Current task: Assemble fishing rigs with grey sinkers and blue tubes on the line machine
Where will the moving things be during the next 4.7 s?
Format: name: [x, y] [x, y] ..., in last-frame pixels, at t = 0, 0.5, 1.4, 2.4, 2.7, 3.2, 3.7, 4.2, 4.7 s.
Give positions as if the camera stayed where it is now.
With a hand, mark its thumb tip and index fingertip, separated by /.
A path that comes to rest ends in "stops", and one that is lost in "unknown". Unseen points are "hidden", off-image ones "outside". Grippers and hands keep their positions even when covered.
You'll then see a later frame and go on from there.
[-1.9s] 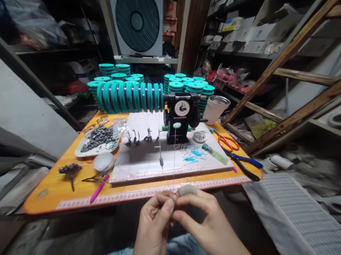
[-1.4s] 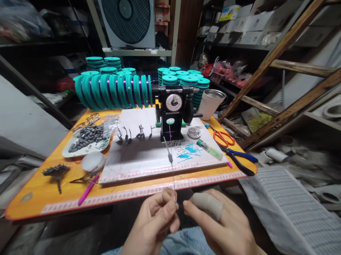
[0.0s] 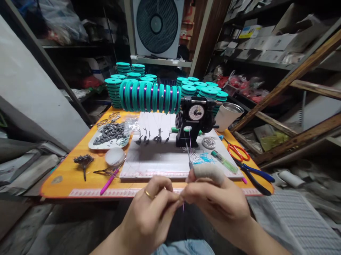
fishing line rig with grey sinker: [191, 164] [180, 166] [181, 166] [186, 166] [184, 161] [184, 167] [180, 167] [186, 161] [187, 166]
left hand: [173, 196]/[180, 205] [184, 202]/[177, 216] [183, 203]/[176, 215] [181, 203]/[175, 217] [169, 210]/[185, 215] [181, 203]/[173, 220] [179, 207]/[174, 221] [170, 205]/[182, 212] [182, 204]/[174, 223]
right hand: [186, 191]/[182, 203] [183, 213]/[182, 223] [182, 213]/[184, 223] unknown

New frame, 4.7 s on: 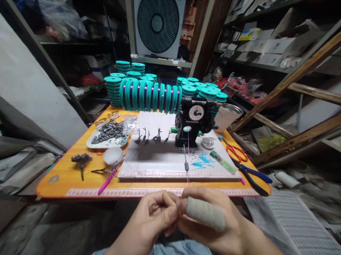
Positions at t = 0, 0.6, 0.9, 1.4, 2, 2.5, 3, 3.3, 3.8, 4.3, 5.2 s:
fishing line rig with grey sinker: [186, 166] [187, 165] [184, 168] [181, 166] [185, 165] [180, 162] [183, 164] [185, 167] [187, 168] [181, 170] [165, 174]
pink-handled needle tool: [107, 182] [107, 182] [107, 182] [107, 182] [107, 182] [107, 182] [107, 182] [107, 182] [107, 182] [107, 182] [96, 213]
left hand: [182, 205]/[173, 223] [175, 207]/[182, 215] [164, 207]/[175, 211] [179, 201]/[176, 203] [179, 180]/[177, 187] [179, 186]/[182, 187] [171, 185]/[173, 188] [172, 206]/[172, 202] [174, 207]/[179, 205] [171, 200]/[170, 202] [90, 217]/[90, 206]
right hand: [179, 218]/[179, 224] [190, 192]/[181, 189] [184, 205]/[171, 201] [183, 204]/[175, 208] [185, 203]/[178, 198] [187, 188]/[182, 186] [185, 193]/[180, 188] [183, 200]/[178, 194] unknown

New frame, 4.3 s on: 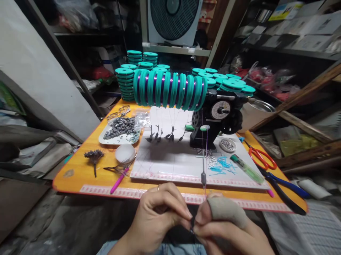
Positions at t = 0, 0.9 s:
fishing line rig with grey sinker: [204, 178] [183, 181]
pink-handled needle tool: [119, 181] [106, 213]
left hand: [193, 217]/[193, 219] [102, 217]/[102, 204]
right hand: [197, 224]/[197, 238] [169, 223]/[162, 231]

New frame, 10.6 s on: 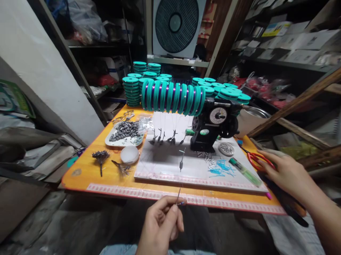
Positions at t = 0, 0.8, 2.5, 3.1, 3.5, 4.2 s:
pink-handled needle tool: [175, 210] [98, 211] [131, 180] [137, 180] stops
small blue tube: hidden hidden hidden hidden [213, 172] [209, 200]
left hand: [182, 202]/[185, 206] [100, 206]/[106, 188] [141, 201]/[154, 210] [186, 213]/[198, 217] [195, 193]/[197, 191] [202, 199]/[206, 208]
right hand: [259, 153]/[254, 155] [187, 140]/[187, 148] unknown

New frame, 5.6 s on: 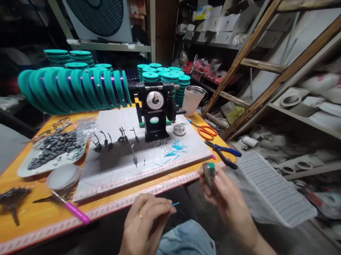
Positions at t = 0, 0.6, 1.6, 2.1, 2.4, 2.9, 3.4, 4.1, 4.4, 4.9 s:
green lighter: [210, 177] [187, 210] [193, 146] stops
small blue tube: [175, 204] [179, 201] [155, 203] hidden hidden hidden hidden hidden hidden hidden
small blue tube: hidden hidden hidden hidden hidden hidden [144, 208] [143, 220] [141, 215] [149, 213]
left hand: [164, 207]/[173, 210] [167, 205]/[177, 207] [148, 204]/[145, 208] [132, 208]/[133, 210] unknown
right hand: [210, 170]/[195, 174] [184, 190]/[185, 218] [189, 147]/[187, 141] [165, 180]/[160, 183] [165, 176]/[157, 176] [135, 231]/[130, 235] [159, 208]/[144, 210] [138, 231]/[136, 209] [142, 218]/[142, 216] [142, 219]/[144, 218]

